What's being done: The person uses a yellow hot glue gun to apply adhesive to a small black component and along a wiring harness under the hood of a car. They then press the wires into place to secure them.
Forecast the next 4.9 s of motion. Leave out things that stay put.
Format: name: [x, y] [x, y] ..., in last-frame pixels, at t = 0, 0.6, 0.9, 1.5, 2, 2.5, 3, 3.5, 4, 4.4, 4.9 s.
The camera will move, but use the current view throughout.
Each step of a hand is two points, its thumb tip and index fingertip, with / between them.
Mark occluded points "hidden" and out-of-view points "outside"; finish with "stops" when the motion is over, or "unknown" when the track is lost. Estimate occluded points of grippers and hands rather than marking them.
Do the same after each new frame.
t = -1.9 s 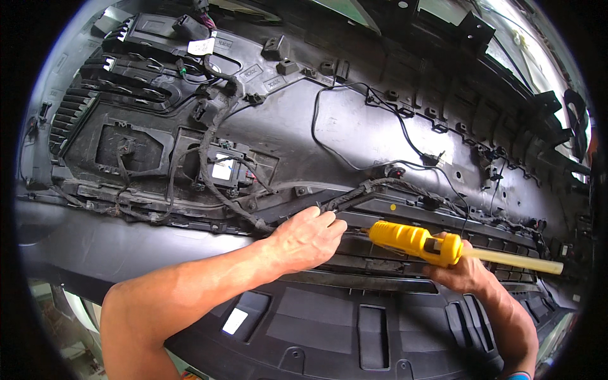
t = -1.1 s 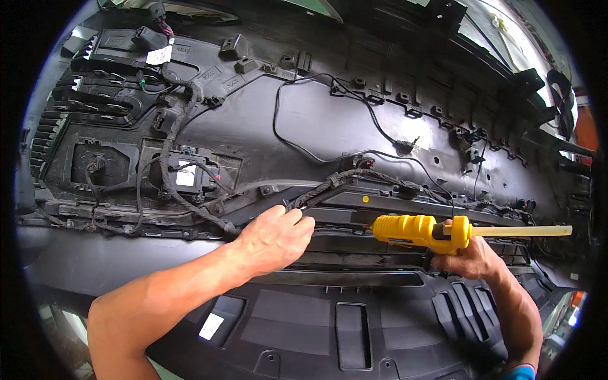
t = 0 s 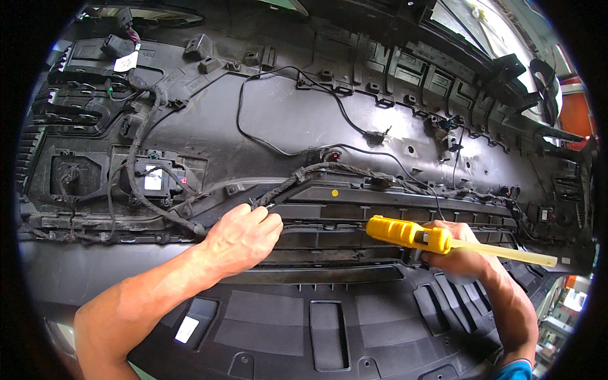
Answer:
yellow hot glue gun: [414, 236] [412, 235] [412, 235] [413, 234] [416, 233] [415, 233] [414, 233] [413, 233] [416, 232] [417, 234] [453, 211]
right hand: [425, 258]/[426, 240] [421, 259]/[424, 239] [420, 259]/[425, 238] [421, 258]/[425, 238] [425, 258]/[428, 238] [423, 258]/[429, 239] [424, 258]/[430, 240] [421, 258]/[426, 239] [425, 257]/[429, 237] [427, 258]/[431, 237] [455, 248]/[443, 217]

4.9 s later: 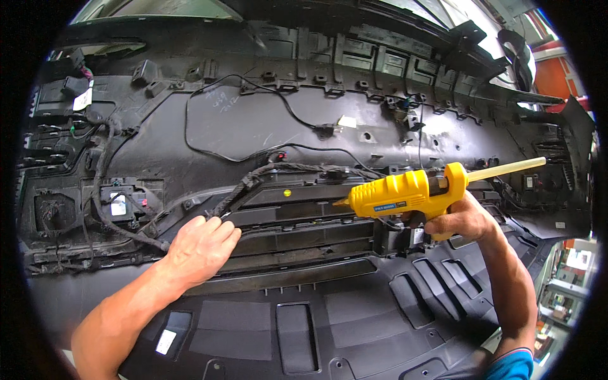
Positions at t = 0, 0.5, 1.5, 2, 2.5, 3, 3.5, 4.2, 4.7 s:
yellow hot glue gun: [418, 194] [418, 202] [417, 203] [417, 205] [413, 217] [411, 216] [406, 216] [412, 215] [411, 215]
left hand: [227, 245]/[233, 234] [223, 250]/[236, 236] [223, 266]/[240, 242] [222, 261]/[238, 237] [225, 261]/[238, 238] stops
right hand: [425, 233]/[408, 202] [431, 234]/[428, 214] [431, 235]/[425, 206] [433, 234]/[426, 205] [431, 238]/[420, 212] stops

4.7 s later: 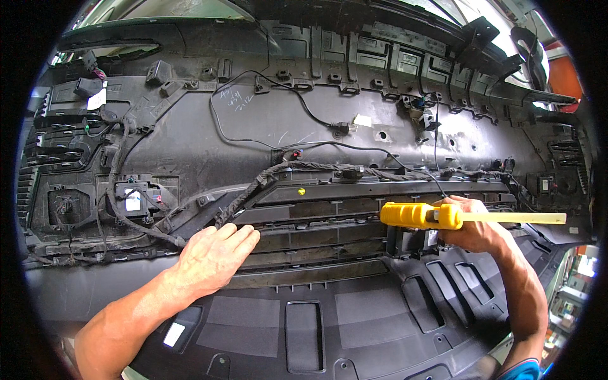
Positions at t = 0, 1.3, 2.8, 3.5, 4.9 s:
yellow hot glue gun: [426, 216] [424, 216] [427, 217] [429, 217] [444, 205]
right hand: [441, 234]/[435, 212] [439, 235]/[438, 217] [441, 233]/[442, 218] [444, 235]/[445, 219] [454, 231]/[456, 206]

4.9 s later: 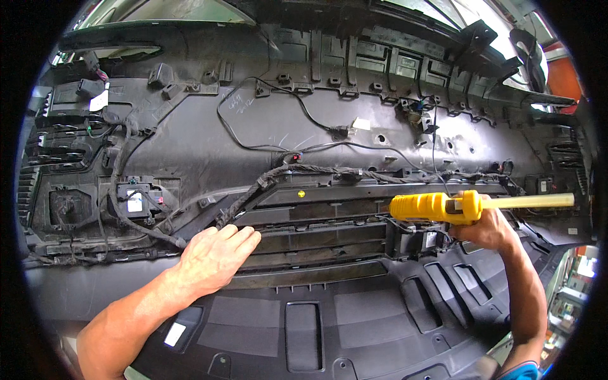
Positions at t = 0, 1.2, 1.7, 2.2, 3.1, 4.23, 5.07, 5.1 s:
yellow hot glue gun: [442, 207] [351, 109] [354, 105] hidden [457, 314] hidden hidden hidden
left hand: [238, 259]/[254, 236] [241, 255]/[255, 235] [239, 256]/[255, 235] [228, 254]/[246, 231] [223, 239]/[241, 215] [229, 255]/[247, 230] [235, 254]/[254, 232] [236, 254]/[254, 232]
right hand: [452, 232]/[453, 208] [354, 131]/[360, 130] [361, 130]/[362, 121] unknown

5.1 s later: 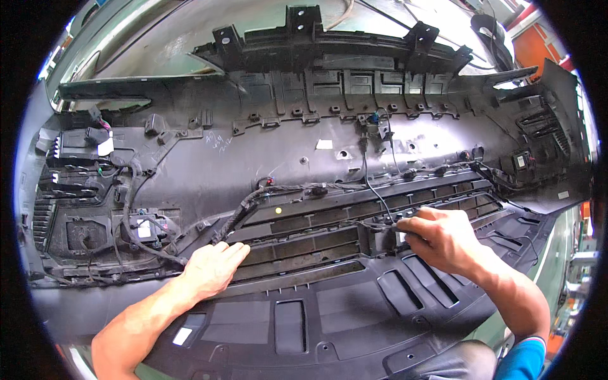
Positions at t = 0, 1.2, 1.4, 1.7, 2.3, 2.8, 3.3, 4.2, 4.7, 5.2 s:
right hand: [412, 241]/[404, 227] [387, 232]/[382, 223] [387, 233]/[382, 224] [386, 234]/[377, 222] [384, 234]/[380, 227] [386, 235]/[378, 224] [384, 233]/[384, 228] [387, 237]/[375, 224] [387, 237]/[376, 225] [389, 236]/[380, 227]

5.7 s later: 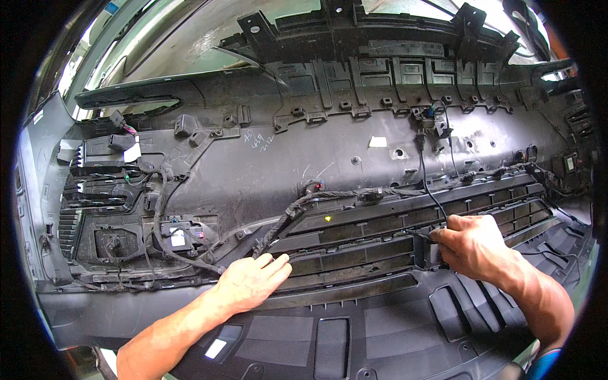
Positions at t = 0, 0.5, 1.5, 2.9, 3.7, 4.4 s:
right hand: [445, 250]/[436, 238] [444, 250]/[444, 243] [440, 254]/[444, 248] [438, 254]/[442, 248] [439, 252]/[434, 241] [439, 252]/[442, 246]

